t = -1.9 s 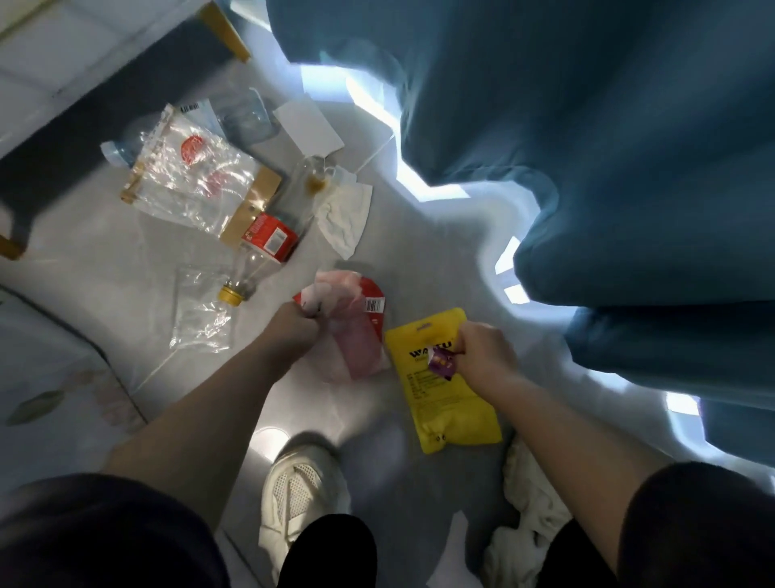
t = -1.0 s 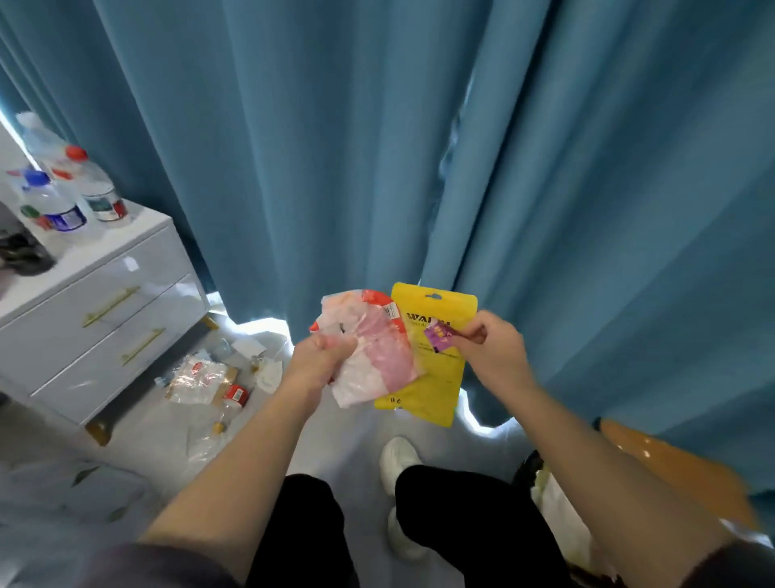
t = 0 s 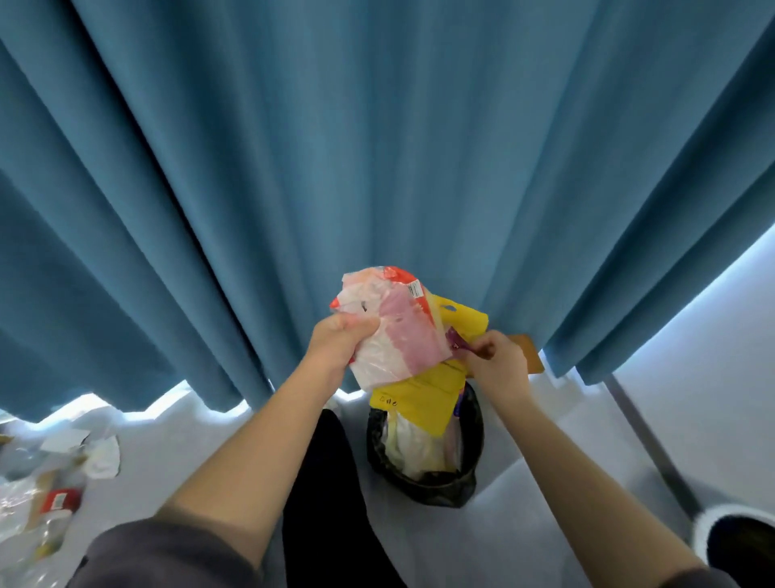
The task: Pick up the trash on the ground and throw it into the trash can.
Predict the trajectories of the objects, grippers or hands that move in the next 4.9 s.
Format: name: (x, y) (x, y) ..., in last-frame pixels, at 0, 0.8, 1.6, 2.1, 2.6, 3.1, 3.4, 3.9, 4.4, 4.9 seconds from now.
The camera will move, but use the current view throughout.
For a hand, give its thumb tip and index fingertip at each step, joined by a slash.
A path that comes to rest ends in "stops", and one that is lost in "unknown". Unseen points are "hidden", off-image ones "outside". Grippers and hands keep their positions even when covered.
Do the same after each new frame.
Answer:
pink and red plastic wrapper: (391, 325) (404, 426) (415, 452) (416, 460) (418, 442) (408, 444) stops
yellow pouch with small purple wrapper: (434, 373) (441, 437) (442, 448) (437, 453) (438, 441) (432, 457) stops
left hand: (380, 326)/(373, 326) (402, 404)/(396, 399) (400, 452)/(417, 418) (403, 455)/(412, 428) (401, 435)/(418, 405) (374, 410)/(376, 361) (267, 407)/(254, 354) (95, 404)/(69, 372) outside outside
right hand: (453, 351)/(470, 356) (449, 415)/(459, 416) (434, 452)/(423, 412) (425, 451)/(421, 418) (442, 452)/(432, 409) (417, 428)/(422, 379) (327, 421)/(327, 355) (150, 396)/(124, 352) (75, 376)/(44, 347) (37, 435)/(17, 413)

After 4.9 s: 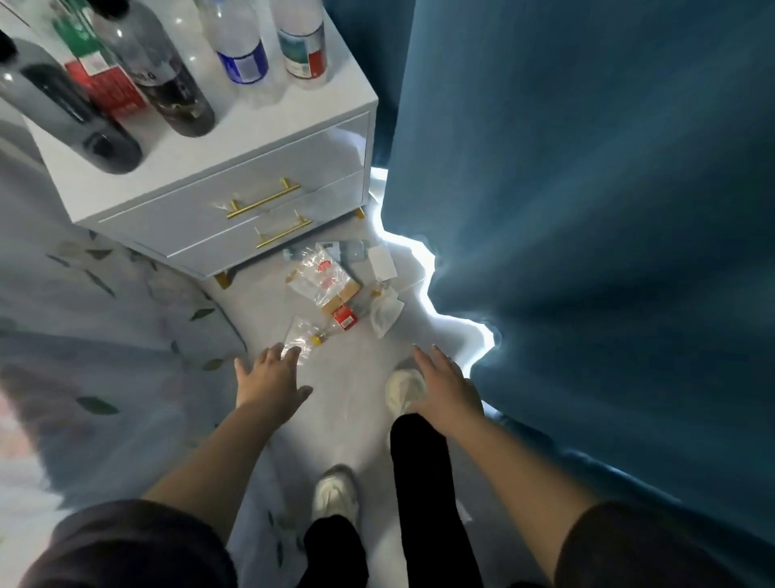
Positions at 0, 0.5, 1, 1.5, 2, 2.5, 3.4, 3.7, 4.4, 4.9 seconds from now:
small clear plastic bag: (300, 338) (300, 338) (298, 334) (306, 318) (411, 276) (575, 373) outside outside outside hidden
crumpled white tissue: (385, 313) (385, 313) (382, 314) (386, 323) (458, 306) (602, 438) outside outside outside hidden
left hand: (312, 383)/(297, 341) (294, 340)/(281, 317) (305, 342)/(281, 330) (297, 322)/(290, 322) (398, 292)/(389, 292) (559, 377)/(553, 381) outside outside outside (561, 457)/(569, 426)
right hand: (412, 398)/(415, 343) (393, 324)/(385, 292) (387, 317)/(388, 299) (398, 315)/(398, 314) (476, 313)/(481, 317) (622, 456)/(626, 466) outside outside outside (592, 513)/(622, 492)

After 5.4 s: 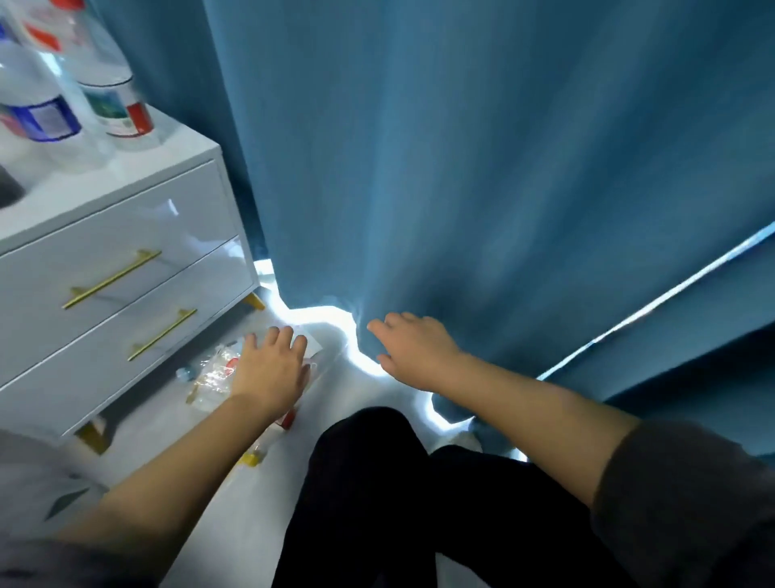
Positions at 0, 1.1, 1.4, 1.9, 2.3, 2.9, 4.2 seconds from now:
clear bag with red logo and brown strip: (220, 376) (239, 375) (241, 379) (225, 381) (203, 387) (233, 337) outside
white paper card: (310, 346) (310, 346) (310, 346) (310, 346) (305, 346) (310, 303) outside
left hand: (310, 360)/(299, 338) (230, 378)/(192, 372) (229, 373)/(194, 377) (197, 387)/(191, 389) (176, 392)/(170, 394) (208, 347)/(194, 346) outside
right hand: (377, 348)/(375, 326) (305, 344)/(301, 332) (304, 340)/(306, 324) (294, 348)/(309, 320) (295, 348)/(311, 329) (311, 297)/(316, 297) outside

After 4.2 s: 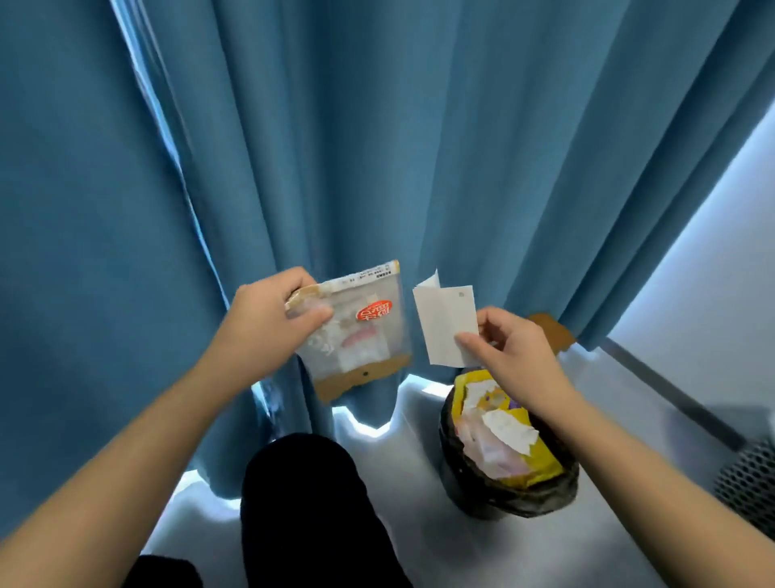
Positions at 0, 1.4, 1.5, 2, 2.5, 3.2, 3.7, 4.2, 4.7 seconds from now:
clear bag with red logo and brown strip: (354, 330) (500, 422) stops
white paper card: (446, 323) (534, 430) stops
trash can with black liner: (506, 451) (506, 451) (506, 451) (500, 449) (498, 444) (527, 450) (650, 381) (697, 353) (687, 362)
left hand: (330, 309)/(317, 312) (455, 418)/(432, 380) (463, 419)/(450, 384) (460, 383)/(441, 414) (450, 415)/(451, 392) (483, 397)/(489, 385) (592, 330)/(597, 318) (641, 320)/(643, 314) (646, 337)/(646, 328)
right hand: (460, 336)/(464, 341) (545, 451)/(560, 424) (544, 460)/(542, 443) (524, 457)/(533, 439) (525, 449)/(556, 433) (591, 509)/(596, 504) (751, 433)/(751, 430) outside (748, 400)/(739, 400)

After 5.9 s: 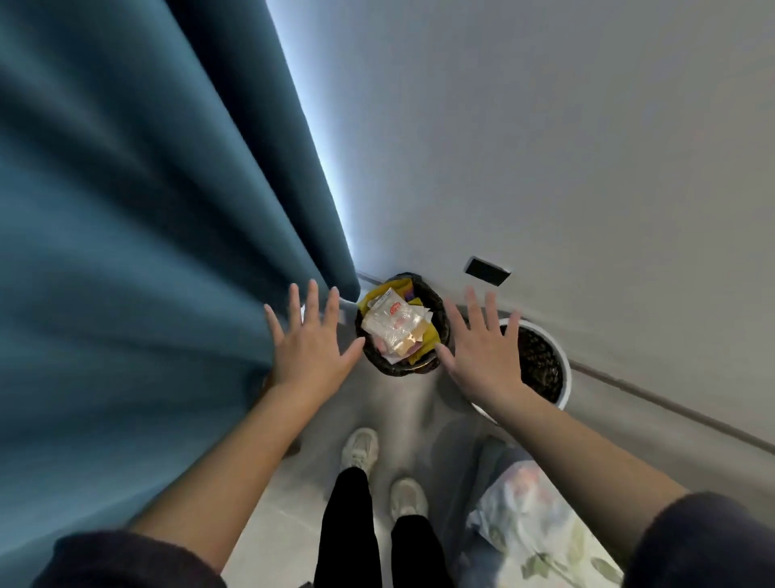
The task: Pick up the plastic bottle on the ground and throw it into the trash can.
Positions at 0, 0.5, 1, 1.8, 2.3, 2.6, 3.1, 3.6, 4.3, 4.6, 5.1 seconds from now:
left hand: (363, 332)/(331, 281) outside unknown
right hand: (435, 338)/(449, 292) outside/(76, 453) unknown

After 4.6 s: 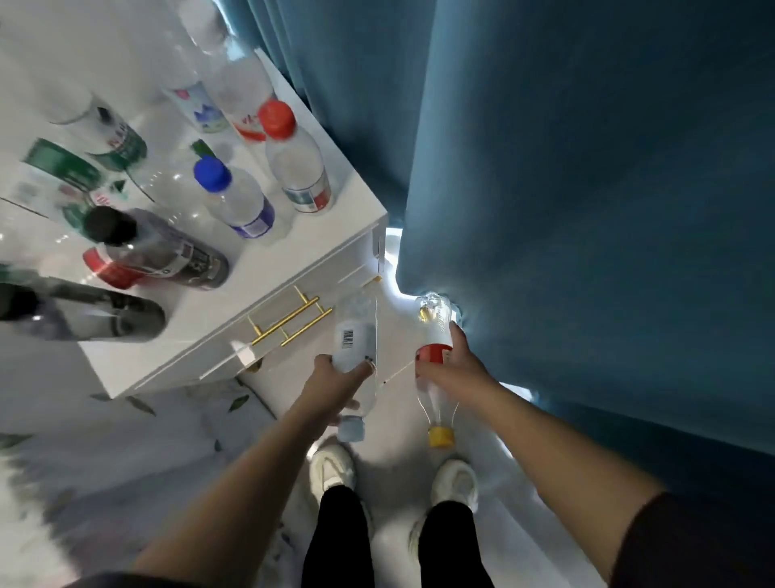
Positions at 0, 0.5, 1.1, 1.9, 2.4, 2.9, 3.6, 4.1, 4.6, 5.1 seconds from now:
clear bottle with white label and blue cap: (354, 358) (383, 467) hidden hidden hidden hidden outside outside outside hidden
clear bottle with red label and yellow cap: (436, 361) outside hidden hidden hidden hidden outside outside outside hidden
left hand: (371, 364)/(343, 360) outside/(350, 473) unknown
right hand: (418, 361)/(453, 319) outside unknown

